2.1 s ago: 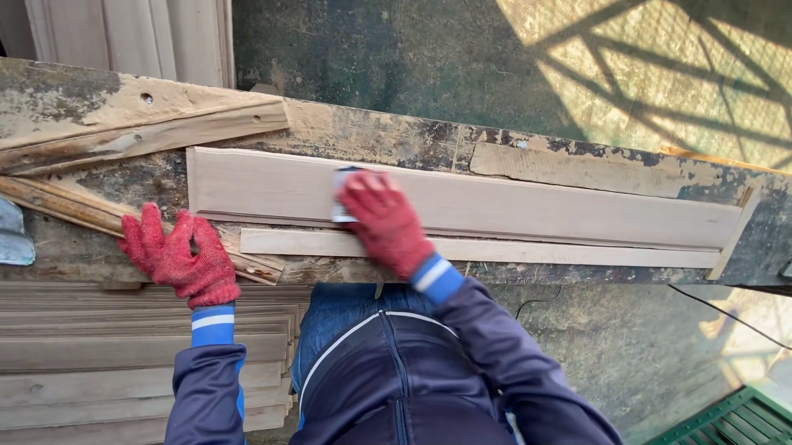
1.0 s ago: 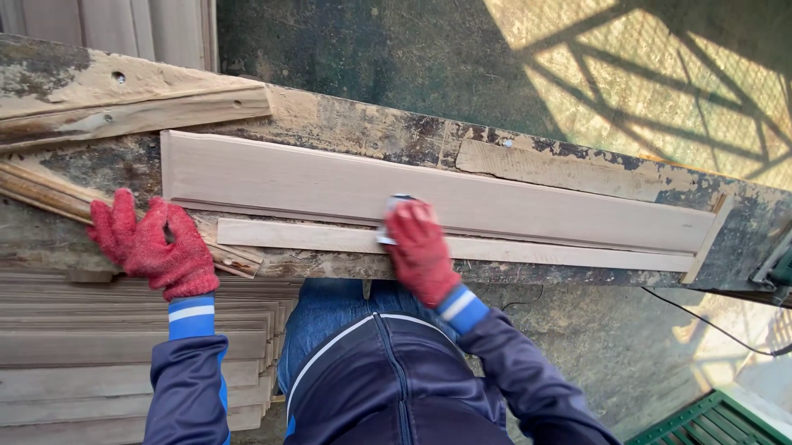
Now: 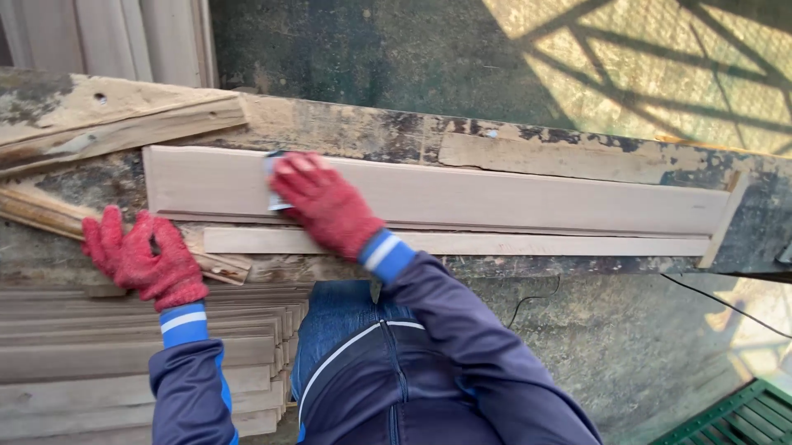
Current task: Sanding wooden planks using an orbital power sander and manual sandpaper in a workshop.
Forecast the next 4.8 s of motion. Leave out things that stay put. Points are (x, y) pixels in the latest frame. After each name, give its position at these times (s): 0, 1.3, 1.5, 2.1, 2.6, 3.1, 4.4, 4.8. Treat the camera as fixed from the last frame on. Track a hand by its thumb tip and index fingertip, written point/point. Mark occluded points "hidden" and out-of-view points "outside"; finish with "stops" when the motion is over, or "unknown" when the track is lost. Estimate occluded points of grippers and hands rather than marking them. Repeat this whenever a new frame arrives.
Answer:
folded piece of sandpaper: (278, 182) (564, 210) (484, 215) (492, 221) (493, 214) (346, 184) (331, 190) (430, 219)
left hand: (155, 222)/(151, 214) (323, 194)/(280, 189) (322, 194)/(279, 188) (323, 193)/(281, 186) (321, 197)/(283, 189) (322, 197)/(284, 189) (324, 202)/(289, 192) (139, 219)/(101, 214)
right hand: (289, 212)/(276, 174) (562, 225)/(545, 209) (497, 230)/(474, 215) (497, 240)/(479, 224) (497, 233)/(480, 215) (363, 212)/(346, 190) (341, 226)/(329, 198) (437, 240)/(414, 219)

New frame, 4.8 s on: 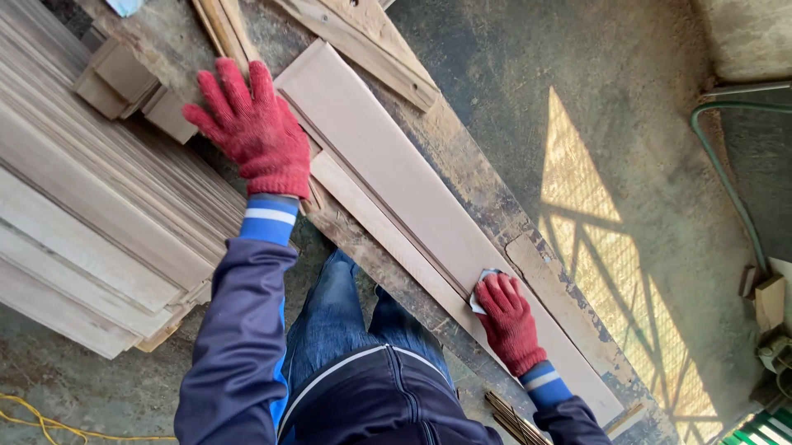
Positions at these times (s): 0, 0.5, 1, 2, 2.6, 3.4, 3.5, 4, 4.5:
folded piece of sandpaper: (484, 288) (322, 90) (407, 201) (315, 73) (316, 96) (306, 111) (360, 151) (281, 66) (279, 70)
left hand: (284, 101)/(268, 72) (283, 90)/(273, 54) (282, 78)/(277, 55) (281, 79)/(279, 55) (279, 77)/(279, 58) (288, 92)/(287, 68) (291, 90)/(286, 64) (278, 76)/(275, 71) (277, 72)/(273, 68)
right hand: (473, 306)/(475, 279) (316, 135)/(318, 88) (387, 216)/(398, 193) (307, 120)/(312, 75) (304, 137)/(311, 103) (320, 154)/(303, 113) (357, 181)/(349, 146) (292, 112)/(278, 90) (290, 114)/(282, 105)

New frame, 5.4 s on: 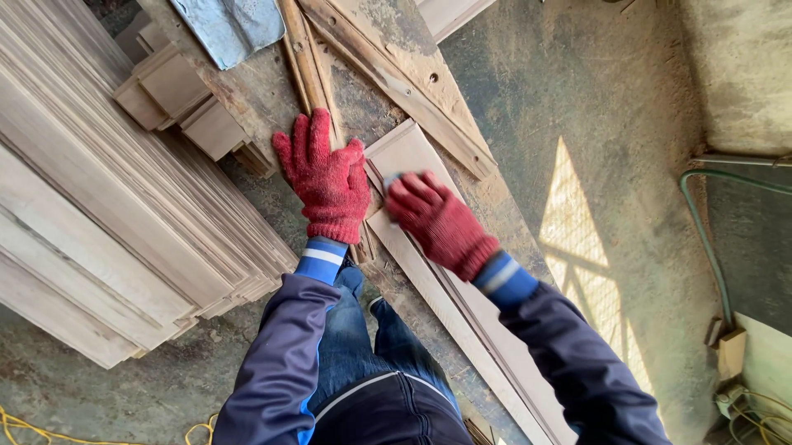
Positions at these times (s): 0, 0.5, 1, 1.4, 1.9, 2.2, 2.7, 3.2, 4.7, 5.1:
folded piece of sandpaper: (391, 187) (402, 192) (399, 145) (410, 174) (526, 337) (500, 313) (542, 394) (494, 326) (577, 421) (493, 311)
left hand: (360, 144)/(359, 137) (359, 142)/(359, 135) (362, 141)/(362, 136) (360, 138)/(362, 137) (364, 146)/(357, 155) (351, 152)/(355, 150) (443, 227)/(445, 182) (478, 292)/(471, 215) (485, 301)/(476, 223) (479, 298)/(471, 220)
right hand: (391, 220)/(381, 198) (398, 227)/(391, 202) (385, 183)/(391, 150) (388, 193)/(404, 166) (505, 350)/(522, 328) (478, 324)/(501, 305) (518, 396)/(534, 381) (478, 345)/(495, 323) (556, 420)/(568, 408) (476, 333)/(496, 312)

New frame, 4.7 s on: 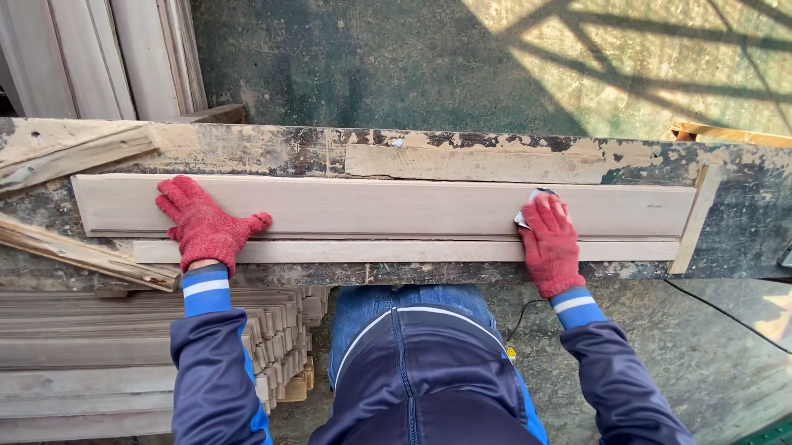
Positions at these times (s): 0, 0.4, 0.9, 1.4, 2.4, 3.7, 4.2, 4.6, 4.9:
folded piece of sandpaper: (533, 206) (306, 211) (609, 215) (514, 228) (449, 228) (422, 207) (640, 201) (665, 191) (618, 208)
left hand: (271, 217)/(179, 177) (270, 218)/(178, 177) (309, 184)/(241, 145) (387, 167)/(356, 125) (402, 173)/(374, 130) (401, 171)/(372, 129) (412, 170)/(388, 136) (455, 170)/(411, 145) (452, 172)/(417, 143)
right hand: (509, 226)/(513, 203) (317, 239)/(306, 209) (575, 224)/(590, 208) (503, 244)/(506, 222) (440, 240)/(457, 221) (412, 227)/(424, 196) (612, 209)/(634, 194) (647, 205)/(658, 187) (605, 225)/(617, 204)

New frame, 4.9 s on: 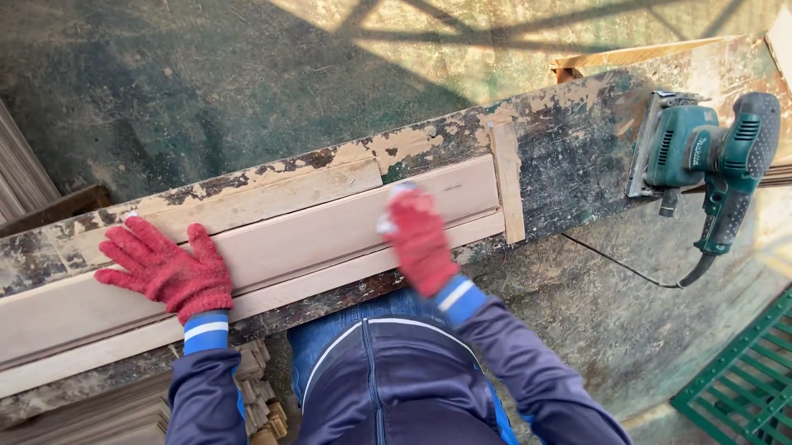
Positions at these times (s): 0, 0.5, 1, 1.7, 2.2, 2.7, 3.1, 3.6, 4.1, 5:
folded piece of sandpaper: (395, 206) (389, 225) (376, 230) (315, 250) (451, 209) (477, 203) (463, 217) (457, 201) (366, 221) (354, 237)
left hand: (197, 229)/(127, 218) (196, 225)/(127, 215) (204, 219)/(132, 213) (197, 221)/(131, 211) (189, 228)/(128, 216) (193, 226)/(136, 212) (197, 229)/(140, 216) (193, 228)/(138, 214) (191, 230)/(128, 217) (95, 310)/(4, 290)
right hand: (390, 228)/(391, 203) (393, 248)/(379, 222) (385, 255)/(360, 230) (329, 269)/(302, 251) (440, 234)/(435, 218) (462, 225)/(460, 208) (446, 235)/(448, 215) (450, 222)/(445, 208) (357, 247)/(359, 218) (329, 259)/(338, 236)

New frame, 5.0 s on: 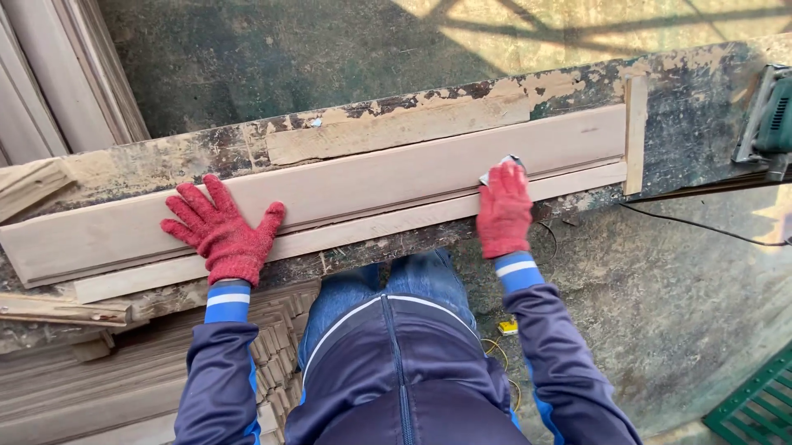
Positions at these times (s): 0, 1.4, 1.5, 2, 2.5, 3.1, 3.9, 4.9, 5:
folded piece of sandpaper: (501, 169) (464, 156) (444, 164) (512, 149) (528, 167) (555, 165) (673, 156) (618, 255) (606, 245)
wide pale grooved wooden plank: (332, 193) (332, 193) (332, 193) (332, 193) (332, 193) (332, 193) (332, 193) (385, 193) (385, 186)
left hand: (281, 205)/(210, 176) (379, 156)/(342, 128) (398, 155)/(360, 127) (396, 155)/(368, 120) (395, 157)/(366, 123) (392, 159)/(364, 124) (332, 188)/(266, 151) (295, 240)/(287, 229) (293, 241)/(275, 229)
right hand: (473, 189)/(483, 169) (471, 169)/(469, 154) (443, 181)/(447, 153) (513, 166)/(516, 150) (531, 179)/(535, 164) (550, 182)/(549, 169) (668, 162)/(665, 170) (626, 260)/(615, 258) (617, 251)/(605, 249)

